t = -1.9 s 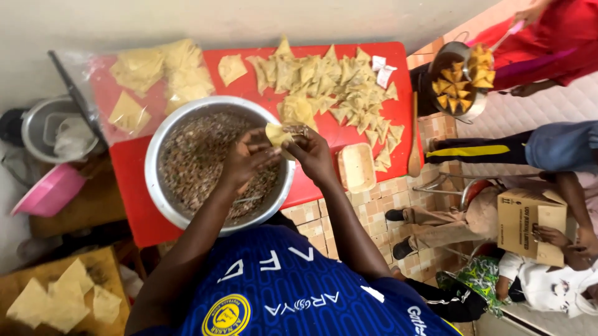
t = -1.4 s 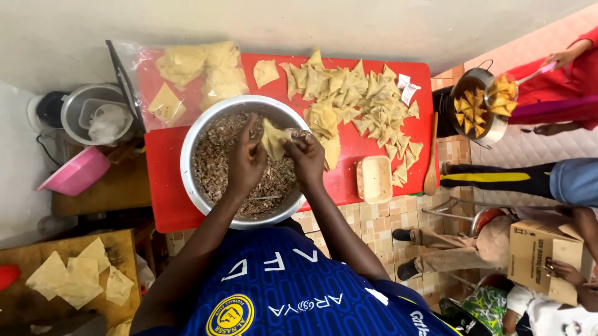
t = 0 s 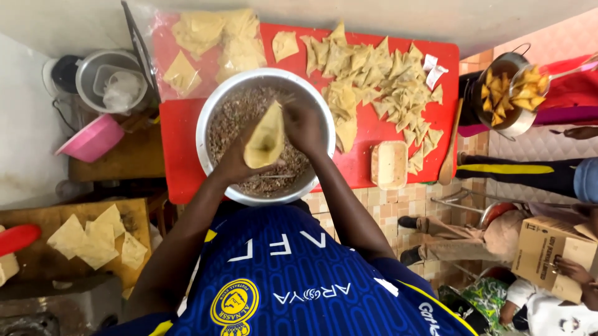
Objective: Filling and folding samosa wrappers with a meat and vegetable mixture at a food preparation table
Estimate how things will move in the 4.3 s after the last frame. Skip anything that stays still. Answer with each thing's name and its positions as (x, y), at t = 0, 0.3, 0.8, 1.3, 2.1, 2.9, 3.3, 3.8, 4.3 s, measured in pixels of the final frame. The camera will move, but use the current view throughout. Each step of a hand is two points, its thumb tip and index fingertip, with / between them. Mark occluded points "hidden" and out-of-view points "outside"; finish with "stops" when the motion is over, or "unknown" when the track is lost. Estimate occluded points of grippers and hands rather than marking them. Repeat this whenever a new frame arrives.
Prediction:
samosa wrapper: (265, 138) (233, 128) (220, 123) (240, 119) (289, 148) (304, 130) (314, 142) (347, 135) (360, 128)
metal spoon: (274, 176) (263, 179) (278, 161) (298, 136) hidden hidden hidden hidden (263, 144)
left hand: (279, 168)/(265, 115) (256, 167)/(249, 116) (244, 159)/(236, 114) (248, 145)/(233, 97) (301, 174)/(299, 113) (305, 155)/(309, 142) (319, 158)/(323, 142) (347, 140)/(349, 131) (360, 134)/(359, 121)
right hand: (280, 112)/(280, 113) (268, 172)/(270, 168) (280, 163)/(277, 158) (318, 143)/(322, 138) (295, 130)/(308, 111) (310, 164)/(305, 143) (316, 150)/(329, 152) (355, 146)/(369, 134) (376, 186)/(384, 176)

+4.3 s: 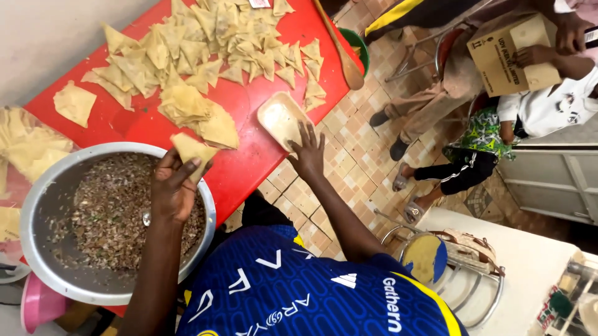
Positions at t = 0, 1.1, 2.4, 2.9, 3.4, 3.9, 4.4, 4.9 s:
samosa wrapper: (192, 152) (179, 180) hidden hidden hidden hidden hidden hidden
samosa wrapper: hidden hidden hidden (214, 126) (165, 149) (147, 178) (105, 238) (58, 277)
left hand: (197, 160)/(188, 145) (175, 193)/(167, 174) (282, 73)/(282, 59) (173, 105)/(164, 95) (156, 167)/(153, 139) (139, 193)/(129, 175) (128, 237)/(85, 211) (98, 282)/(37, 260)
right hand: (287, 158)/(288, 142) (174, 213)/(171, 190) (295, 120)/(298, 107) (227, 140)/(224, 126) (168, 148)/(164, 132) (160, 183)/(154, 163) (100, 227)/(84, 223) (161, 195)/(163, 193)

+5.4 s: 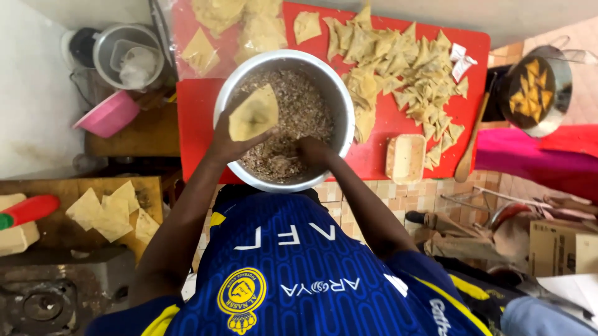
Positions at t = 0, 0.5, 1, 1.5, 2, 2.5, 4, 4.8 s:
samosa wrapper: (254, 114) (276, 115) (290, 134) (294, 114) (304, 120) (352, 125) (400, 120) (409, 113)
left hand: (272, 136)/(251, 94) (287, 137)/(273, 96) (297, 155)/(297, 119) (312, 140)/(303, 125) (315, 140)/(316, 129) (362, 113)/(367, 115) (398, 132)/(403, 113) (408, 123)/(407, 115)
right hand: (296, 155)/(293, 152) (331, 121)/(335, 113) (307, 131)/(315, 110) (319, 146)/(314, 138) (323, 128)/(328, 123) (349, 135)/(362, 113) (456, 138)/(470, 134) (413, 123)/(432, 118)

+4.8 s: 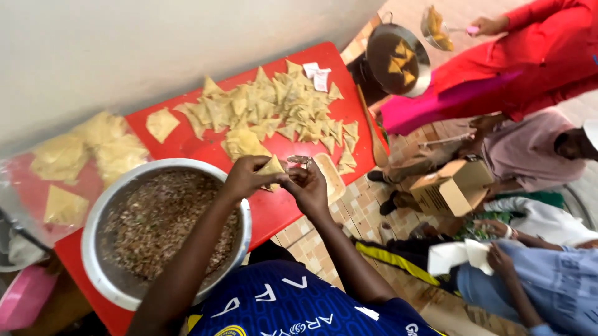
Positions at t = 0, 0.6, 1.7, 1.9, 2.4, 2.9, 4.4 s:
samosa wrapper: hidden hidden (244, 181) (221, 190) (271, 169) (257, 171) (218, 189)
left hand: (277, 177)/(275, 168) (291, 106)/(289, 96) (233, 212)/(223, 184) (224, 207)/(222, 184) (234, 216)/(230, 202) (271, 229)/(274, 214) (211, 198)/(206, 187)
right hand: (277, 178)/(293, 161) (314, 175)/(318, 165) (255, 177)/(255, 164) (252, 175)/(258, 161) (276, 164)/(275, 151) (258, 188)/(264, 177) (221, 191)/(225, 174)

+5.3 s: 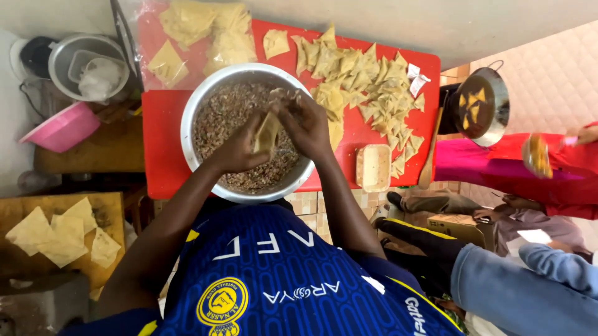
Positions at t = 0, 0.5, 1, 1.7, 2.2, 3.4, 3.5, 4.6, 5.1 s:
samosa wrapper: (266, 134) (227, 130) (224, 124) (254, 139) (255, 128) (310, 127) (318, 125) (321, 143) (328, 122)
left hand: (272, 157)/(277, 117) (241, 153)/(227, 110) (235, 145)/(220, 104) (270, 158)/(258, 97) (278, 152)/(266, 141) (309, 112)/(321, 108) (319, 127)/(323, 118) (320, 148)/(327, 131) (321, 131)/(323, 116)
right hand: (275, 110)/(277, 104) (262, 154)/(263, 149) (290, 155)/(288, 152) (267, 145)/(280, 123) (281, 148)/(281, 149) (315, 135)/(324, 124) (325, 134)/(335, 126) (376, 159)/(389, 168) (326, 140)/(337, 128)

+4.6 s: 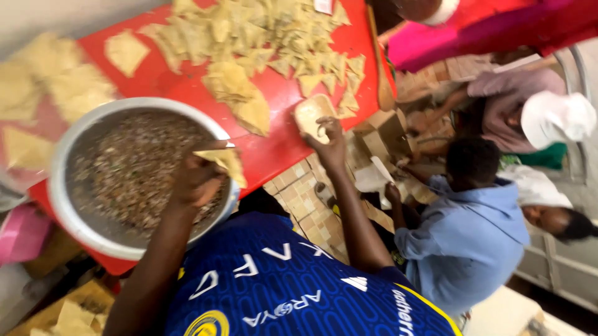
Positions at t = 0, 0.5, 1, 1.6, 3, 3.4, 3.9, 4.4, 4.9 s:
samosa wrapper: (224, 162) (191, 162) (243, 143) hidden hidden hidden hidden hidden hidden
samosa wrapper: hidden hidden hidden hidden (202, 153) (164, 173) (152, 190) (144, 221) (71, 249)
left hand: (225, 169)/(224, 145) (202, 163)/(195, 145) (254, 157)/(253, 140) (308, 76)/(310, 69) (196, 164)/(187, 145) (177, 194)/(145, 162) (151, 202)/(115, 179) (173, 263)/(125, 199) (125, 265)/(90, 233)
right hand: (301, 136)/(320, 139) (186, 199)/(189, 180) (250, 154)/(264, 132) (292, 137)/(295, 126) (212, 154)/(211, 133) (174, 175)/(172, 153) (159, 181)/(159, 163) (131, 172)/(133, 173) (196, 188)/(196, 183)

